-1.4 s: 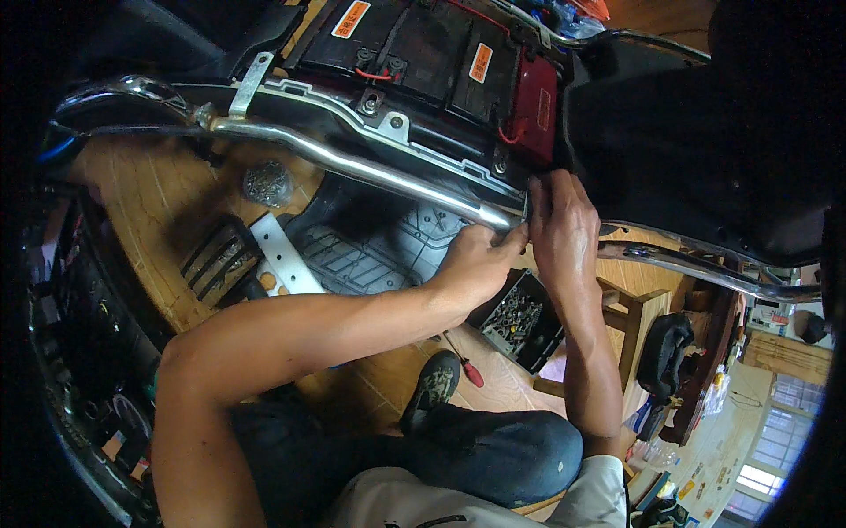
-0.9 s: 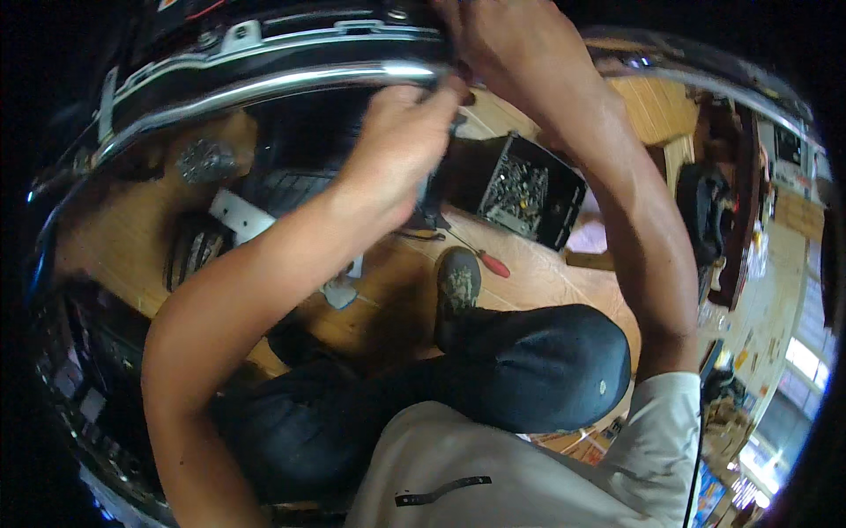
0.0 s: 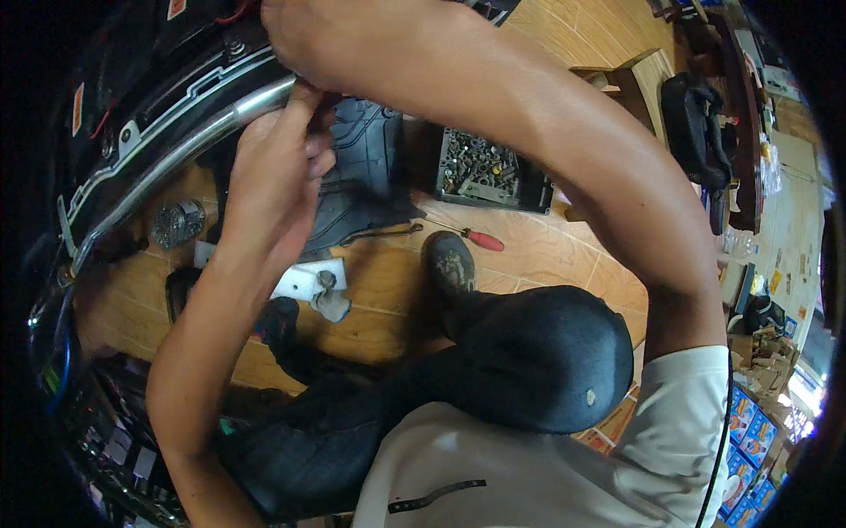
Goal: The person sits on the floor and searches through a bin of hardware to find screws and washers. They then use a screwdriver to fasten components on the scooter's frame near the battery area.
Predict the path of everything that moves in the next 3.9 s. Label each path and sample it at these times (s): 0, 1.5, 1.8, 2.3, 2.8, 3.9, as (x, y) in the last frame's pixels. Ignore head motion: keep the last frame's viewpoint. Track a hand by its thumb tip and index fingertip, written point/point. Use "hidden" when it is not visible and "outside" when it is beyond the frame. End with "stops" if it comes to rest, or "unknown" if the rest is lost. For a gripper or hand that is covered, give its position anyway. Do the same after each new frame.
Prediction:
small bunch of bolts and washers: hidden (365, 187) (357, 199) (372, 208) (380, 212) hidden
left hand: (312, 82)/(326, 97) (355, 179)/(366, 180) (350, 195)/(360, 193) (362, 201)/(372, 193) (374, 199)/(384, 203) (370, 192)/(383, 211)
right hand: (302, 14)/(298, 5) (480, 148)/(479, 150) (473, 203)/(472, 199) (496, 200)/(485, 182) (457, 188)/(458, 181) (458, 166)/(466, 148)

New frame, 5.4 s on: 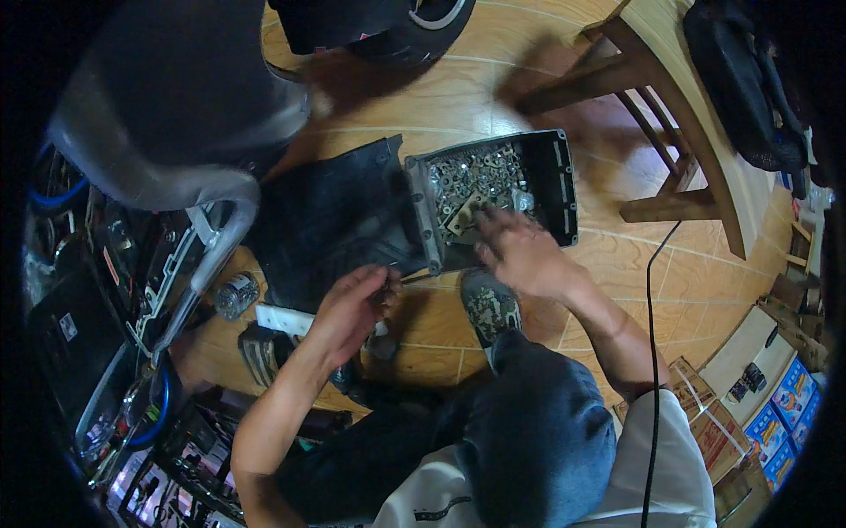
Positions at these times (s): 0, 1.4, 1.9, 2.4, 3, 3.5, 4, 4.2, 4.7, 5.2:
small bunch of bolts and washers: (390, 269) (401, 282) (404, 282) (404, 282) hidden hidden hidden hidden hidden hidden
left hand: (378, 270)/(395, 276) (392, 278)/(402, 282) (395, 281)/(403, 283) (396, 280)/(405, 284) (430, 265)/(432, 273) stops
right hand: (483, 247)/(484, 213) (451, 263)/(452, 242) (478, 236)/(475, 214) (463, 281)/(459, 263) (461, 246)/(459, 217) (460, 245)/(453, 200) (458, 270)/(454, 245) (457, 270)/(453, 246) (469, 225)/(473, 193) (447, 259)/(442, 234)

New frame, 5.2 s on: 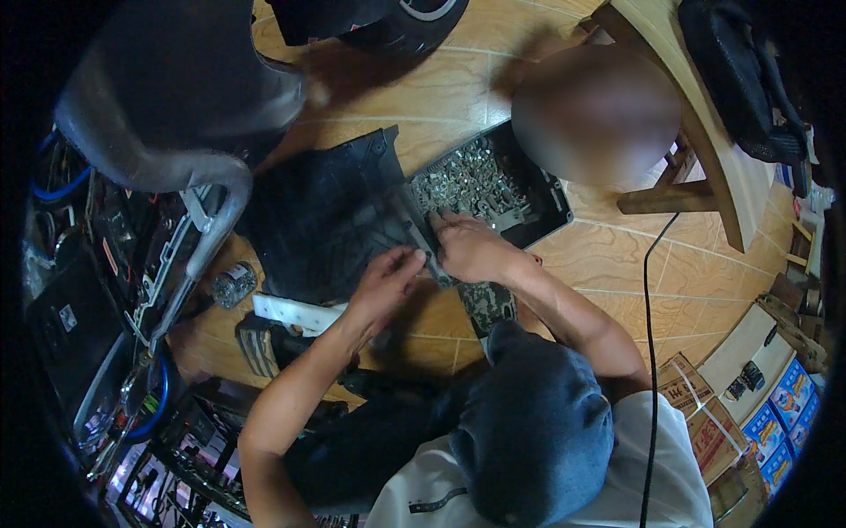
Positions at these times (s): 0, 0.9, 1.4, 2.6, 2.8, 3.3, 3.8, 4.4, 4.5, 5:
small bunch of bolts and washers: hidden (381, 270) (379, 272) (393, 282) (392, 280) (398, 288) (421, 283) (410, 278) stops
small metal nut: hidden hidden (427, 252) (434, 255) (429, 260) (438, 279) (455, 293) (471, 269) hidden hidden
left hand: (422, 254)/(423, 263) (351, 240)/(400, 249) (360, 262)/(395, 242) (391, 257)/(413, 256) (390, 257)/(411, 253) (393, 271)/(409, 269) (409, 278)/(424, 271) (405, 259)/(419, 270) stops
right hand: (442, 248)/(437, 224) (488, 154)/(488, 153) (444, 239)/(425, 230) (437, 271)/(422, 244) (435, 273)/(420, 248) (439, 293)/(432, 278) (458, 303)/(448, 290) (473, 258)/(470, 262) (474, 226)/(478, 234) (471, 234)/(465, 211)

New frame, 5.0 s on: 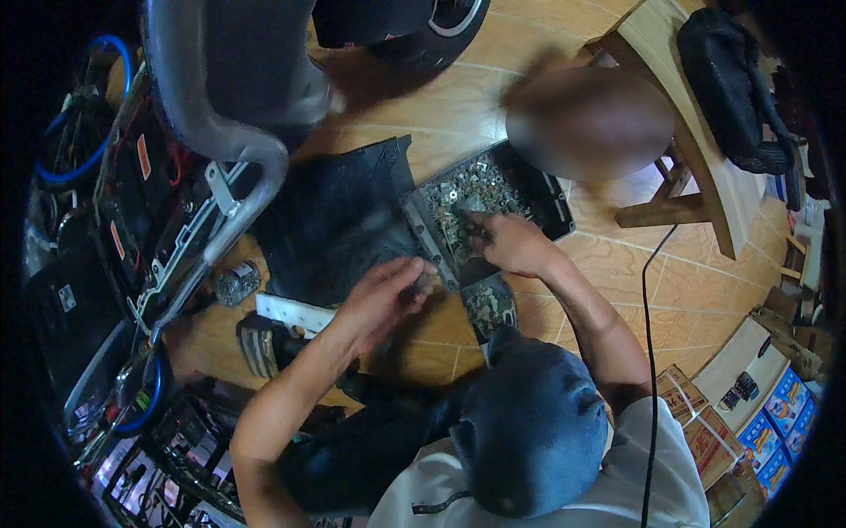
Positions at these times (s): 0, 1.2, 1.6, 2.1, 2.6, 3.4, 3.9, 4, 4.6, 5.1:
black plastic bin of long bolts: hidden hidden hidden hidden (491, 500) (490, 496) (483, 488) (476, 488) (421, 453) (430, 353)
small bunch of bolts and washers: (422, 280) hidden hidden hidden hidden hidden hidden hidden hidden (519, 325)
left hand: (417, 260)/(430, 270) (523, 280)/(539, 277) (560, 201)/(546, 179) (539, 311)/(529, 293) (448, 453)/(446, 460) (464, 471)/(470, 487) (457, 460)/(461, 470) (451, 460)/(452, 468) (456, 423)/(440, 414) (506, 361)/(511, 343)
right hand: (477, 242)/(471, 220) (542, 274)/(529, 297) (537, 176)/(510, 188) (505, 144)/(490, 151) (481, 233)/(459, 205) (500, 140)/(488, 116) (504, 121)/(495, 106) (494, 154)/(486, 144) (466, 276)/(471, 291) (497, 308)/(494, 324)

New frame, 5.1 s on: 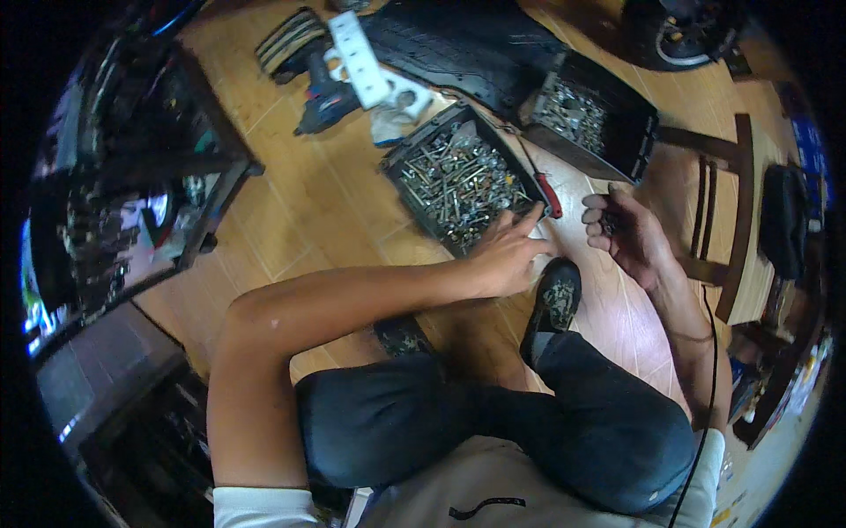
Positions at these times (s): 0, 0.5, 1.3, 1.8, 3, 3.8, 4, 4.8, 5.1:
black plastic bin of long bolts: (464, 182) (507, 184) stops
small bunch of bolts and washers: (611, 223) (634, 233) hidden hidden hidden hidden hidden hidden hidden
flange-head bolt: hidden hidden hidden hidden hidden (518, 224) (520, 211) (444, 186) (451, 182)
left hand: (526, 265)/(549, 252) (470, 180)/(476, 168) (479, 182)/(486, 175) (510, 210)/(510, 199) (502, 235)/(496, 231) (513, 232)/(522, 207) (510, 221)/(523, 199) (444, 193)/(447, 180) (452, 189)/(455, 176)
right hand: (614, 187)/(588, 202) (634, 202)/(620, 220) (650, 176)/(634, 176) (643, 170)/(623, 171) (591, 215)/(585, 203) (636, 167)/(626, 168) (602, 196)/(596, 188) (644, 173)/(635, 168) (649, 169)/(639, 164)

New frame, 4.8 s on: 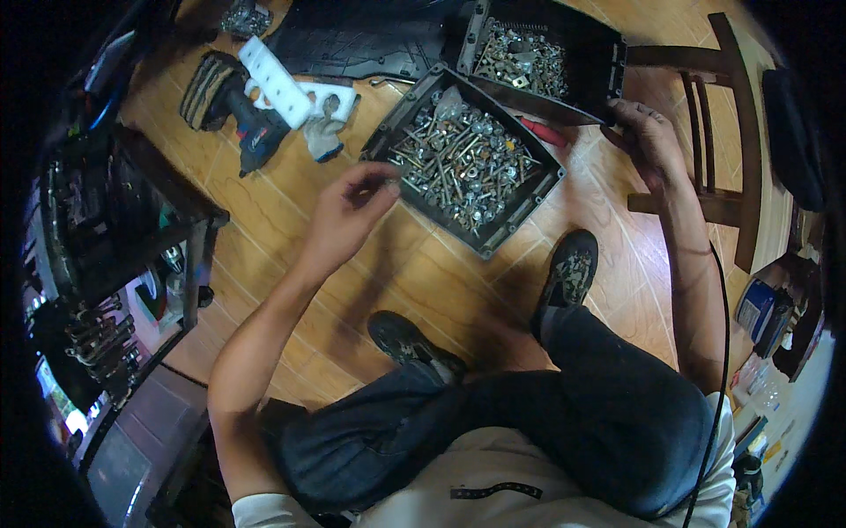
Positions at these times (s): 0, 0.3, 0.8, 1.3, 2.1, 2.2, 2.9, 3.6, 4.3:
flange-head bolt: (393, 182) (397, 177) (415, 191) (424, 193) (407, 188) (407, 187) (402, 184) (384, 181) (385, 181)
left hand: (393, 191)/(396, 175) (399, 185)/(401, 169) (418, 203)/(420, 183) (426, 204)/(431, 185) (408, 196)/(412, 179) (408, 198)/(413, 180) (401, 194)/(405, 174) (385, 194)/(386, 170) (386, 192)/(386, 170)
right hand: (620, 103)/(609, 100) (625, 98)/(613, 94) (530, 176)/(536, 178) (523, 185)/(529, 187) (527, 181)/(530, 183) (531, 181)/(532, 183) (584, 48)/(573, 45) (565, 144)/(550, 123) (557, 142)/(550, 124)

